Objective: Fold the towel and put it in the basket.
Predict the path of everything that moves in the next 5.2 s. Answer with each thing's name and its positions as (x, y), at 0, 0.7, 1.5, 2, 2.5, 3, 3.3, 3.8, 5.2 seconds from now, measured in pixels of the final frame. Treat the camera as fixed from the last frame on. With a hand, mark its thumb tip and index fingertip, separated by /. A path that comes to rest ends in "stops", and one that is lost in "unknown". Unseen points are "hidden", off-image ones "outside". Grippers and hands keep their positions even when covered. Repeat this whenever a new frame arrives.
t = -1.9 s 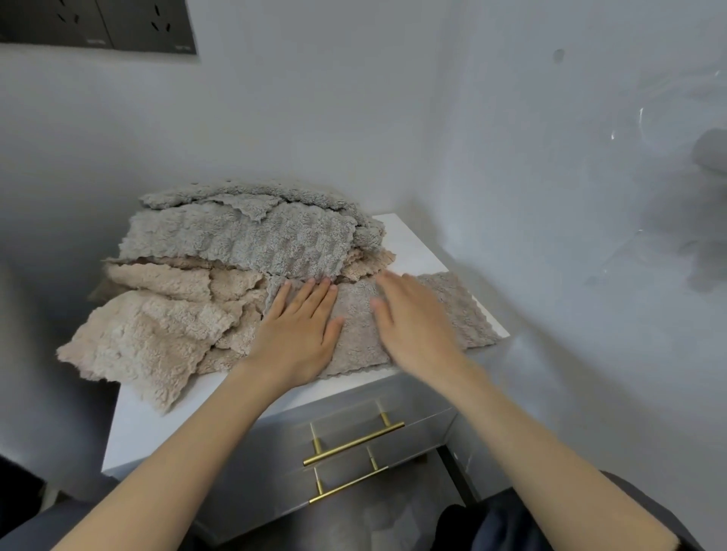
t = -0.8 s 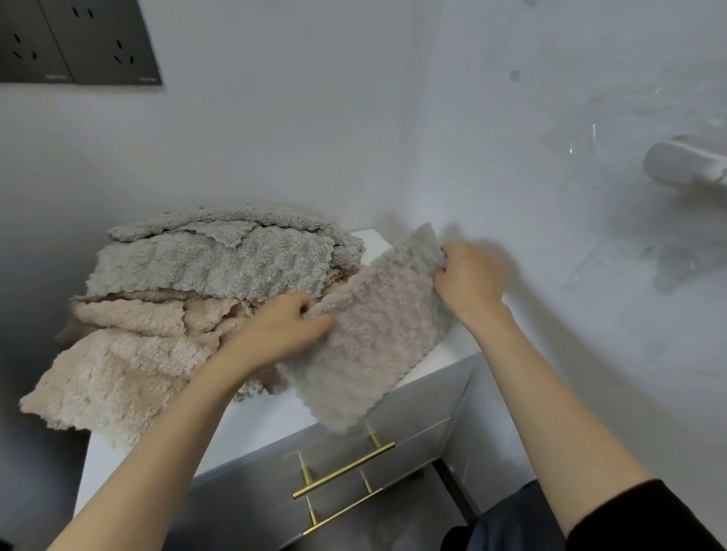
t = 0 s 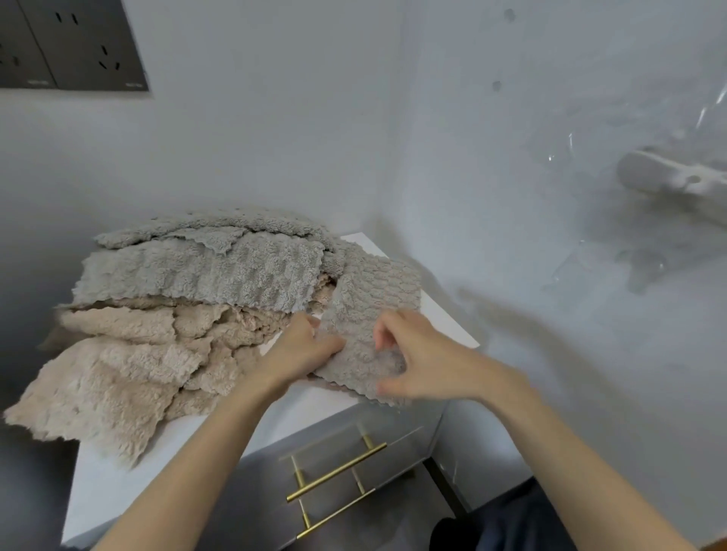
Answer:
gray textured towel: (369, 320) (384, 316) (385, 310) (385, 312) (388, 312) (389, 312) (387, 312) (388, 311) (392, 309)
left hand: (345, 337)/(322, 327) (366, 392)/(372, 348) (357, 339)/(324, 376) (350, 339)/(320, 373) (350, 358)/(367, 335) (346, 335)/(328, 352) (351, 327)/(338, 336) (351, 326)/(336, 331) (359, 315)/(340, 338)
right hand: (374, 390)/(379, 347) (431, 355)/(423, 352) (434, 343)/(426, 329) (406, 365)/(384, 326) (438, 358)/(403, 336) (435, 332)/(430, 335) (432, 326)/(437, 323) (387, 362)/(365, 319) (410, 344)/(378, 310)

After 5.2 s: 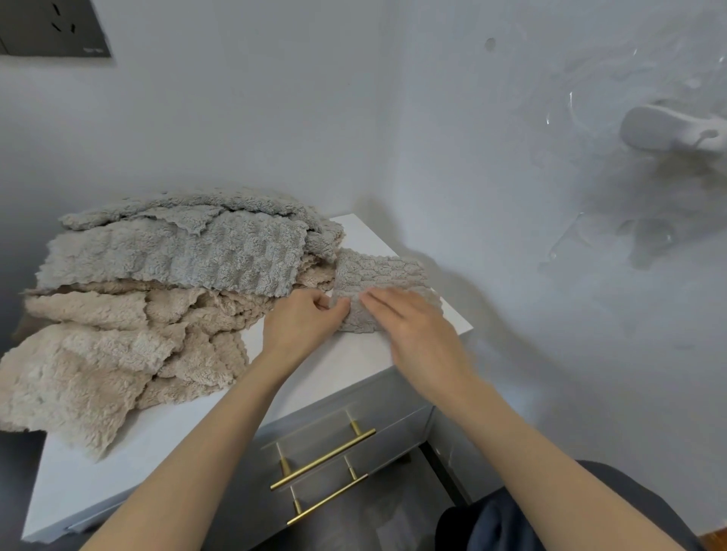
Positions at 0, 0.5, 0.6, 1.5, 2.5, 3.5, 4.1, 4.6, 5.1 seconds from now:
gray textured towel: (381, 291) (379, 296) (379, 296) (387, 316) (378, 314) (374, 322) (380, 320) (590, 443) outside
left hand: (346, 298)/(326, 322) (346, 294)/(341, 287) (348, 303)/(355, 291) (351, 302)/(323, 325) (348, 335)/(360, 300) (354, 310)/(328, 323) (360, 308)/(364, 303) (488, 338)/(495, 321) outside/(724, 543)
right hand: (399, 328)/(365, 293) (411, 323)/(405, 285) (414, 321)/(410, 284) (431, 307)/(426, 290) (408, 325)/(393, 293) (401, 319)/(423, 326) (407, 319)/(419, 305) (523, 384)/(539, 361) outside

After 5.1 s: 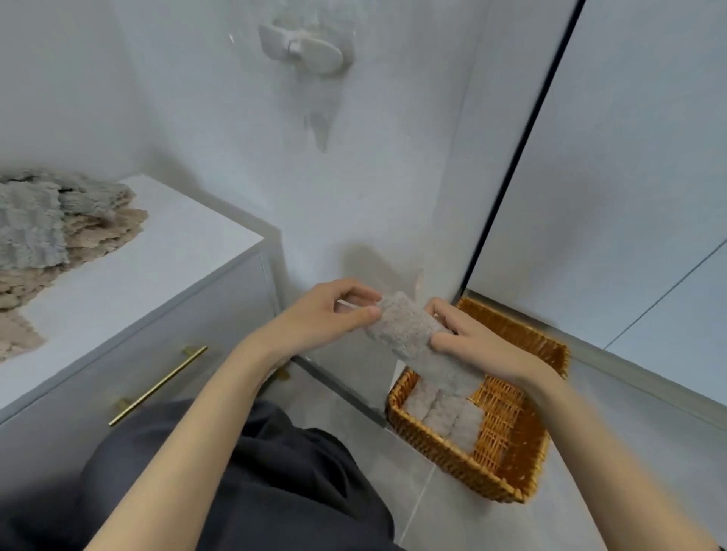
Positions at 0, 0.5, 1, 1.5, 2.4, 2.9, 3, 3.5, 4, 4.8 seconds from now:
gray textured towel: (420, 341) (504, 410) (492, 440) (490, 443) (485, 442) hidden hidden hidden hidden hidden
gray textured towel: (51, 182) (51, 182) (51, 182) (51, 182) (51, 182) (51, 182) (51, 182) (51, 182) outside outside
left hand: (384, 306)/(387, 297) (419, 371)/(425, 369) (402, 376)/(413, 375) (403, 375)/(414, 373) (375, 324)/(385, 311) (86, 234)/(100, 206) outside/(5, 198) outside outside outside
right hand: (424, 343)/(427, 336) (501, 411)/(513, 414) (493, 443)/(514, 454) (498, 451)/(503, 435) (427, 372)/(413, 364) (239, 257)/(213, 248) (191, 238)/(160, 228) (25, 235)/(9, 211) outside (62, 114)/(60, 135)

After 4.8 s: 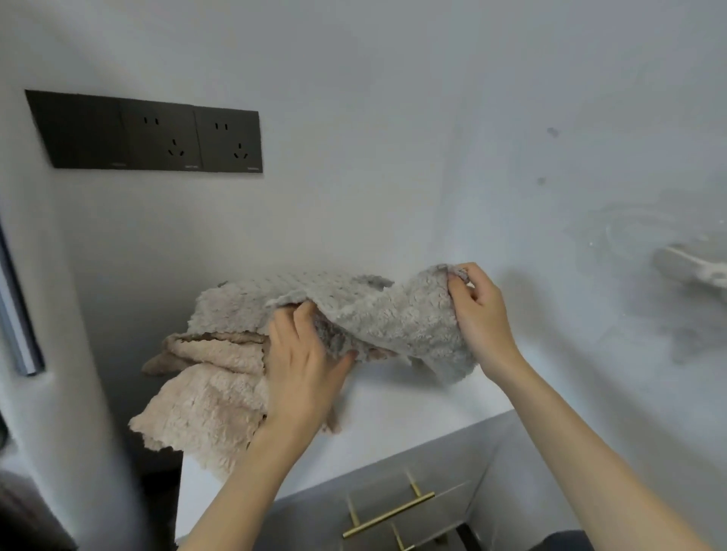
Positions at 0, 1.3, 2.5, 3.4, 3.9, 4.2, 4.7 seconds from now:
gray textured towel: (392, 316) (439, 416) (434, 407) (423, 411) (427, 413) (435, 410) (441, 402)
left hand: (348, 354)/(309, 312) (389, 405)/(385, 407) (373, 394)/(342, 376) (354, 393)/(340, 361) (371, 386)/(369, 357) (396, 406)/(405, 381) (399, 403)/(406, 383)
right hand: (450, 274)/(440, 287) (513, 359)/(516, 384) (492, 386)/(518, 406) (504, 371)/(511, 376) (493, 383)/(519, 392) (489, 397)/(516, 405) (499, 364)/(522, 376)

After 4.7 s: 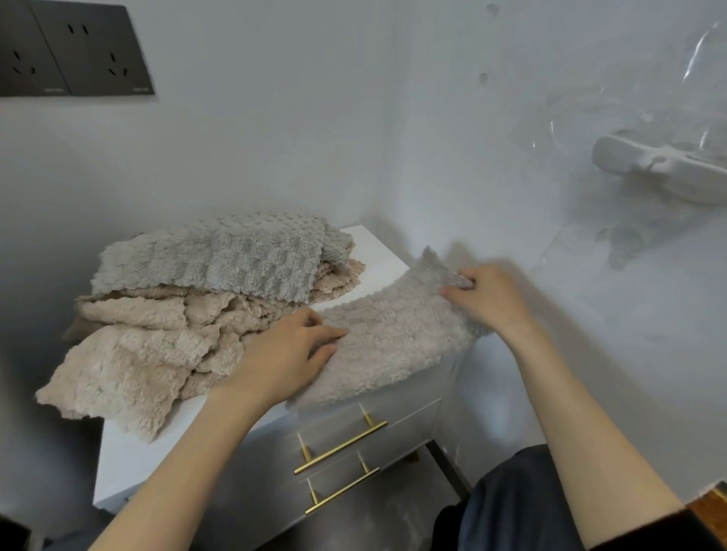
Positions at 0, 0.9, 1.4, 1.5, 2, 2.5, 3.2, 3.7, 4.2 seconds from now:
gray textured towel: (386, 335) (386, 304) (382, 305) (380, 305) (383, 300) (389, 295) stops
left hand: (339, 340)/(349, 320) (388, 339)/(392, 305) (350, 364)/(366, 331) (347, 359)/(362, 336) (346, 339)/(347, 337) (355, 315)/(350, 326) (353, 313)/(346, 323) (349, 342)/(366, 313) (353, 321)/(351, 335)
right hand: (444, 291)/(465, 300) (397, 238)/(389, 224) (401, 356)/(400, 326) (410, 393)/(395, 348) (422, 339)/(419, 341) (430, 318)/(439, 320) (414, 347)/(399, 306) (446, 341)/(409, 311) (442, 320)/(430, 321)

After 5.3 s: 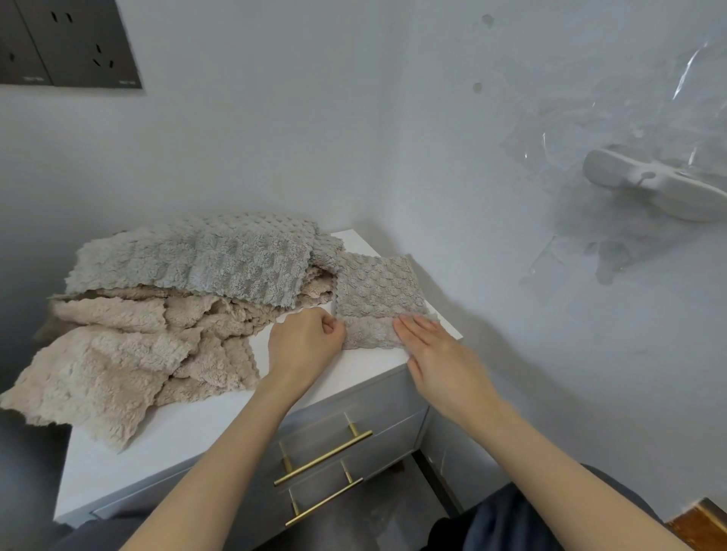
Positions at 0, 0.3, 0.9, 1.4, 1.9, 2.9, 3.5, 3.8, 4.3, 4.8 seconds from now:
gray textured towel: (378, 301) (377, 301) (380, 305) (378, 312) (377, 312) (380, 311) (382, 322) stops
left hand: (340, 318)/(337, 338) (346, 321)/(343, 313) (348, 322)/(325, 339) (345, 322)/(328, 342) (344, 326)/(325, 344) (346, 329)/(353, 319) (347, 316)/(330, 332) (347, 316)/(330, 330) (351, 316)/(357, 303) (347, 325)/(358, 312)
right hand: (410, 344)/(394, 305) (416, 337)/(398, 307) (427, 324)/(419, 320) (426, 314)/(433, 301) (399, 345)/(379, 305) (425, 324)/(408, 313) (422, 312)/(425, 300) (404, 341)/(367, 305) (423, 336)/(406, 299) (426, 326)/(404, 307)

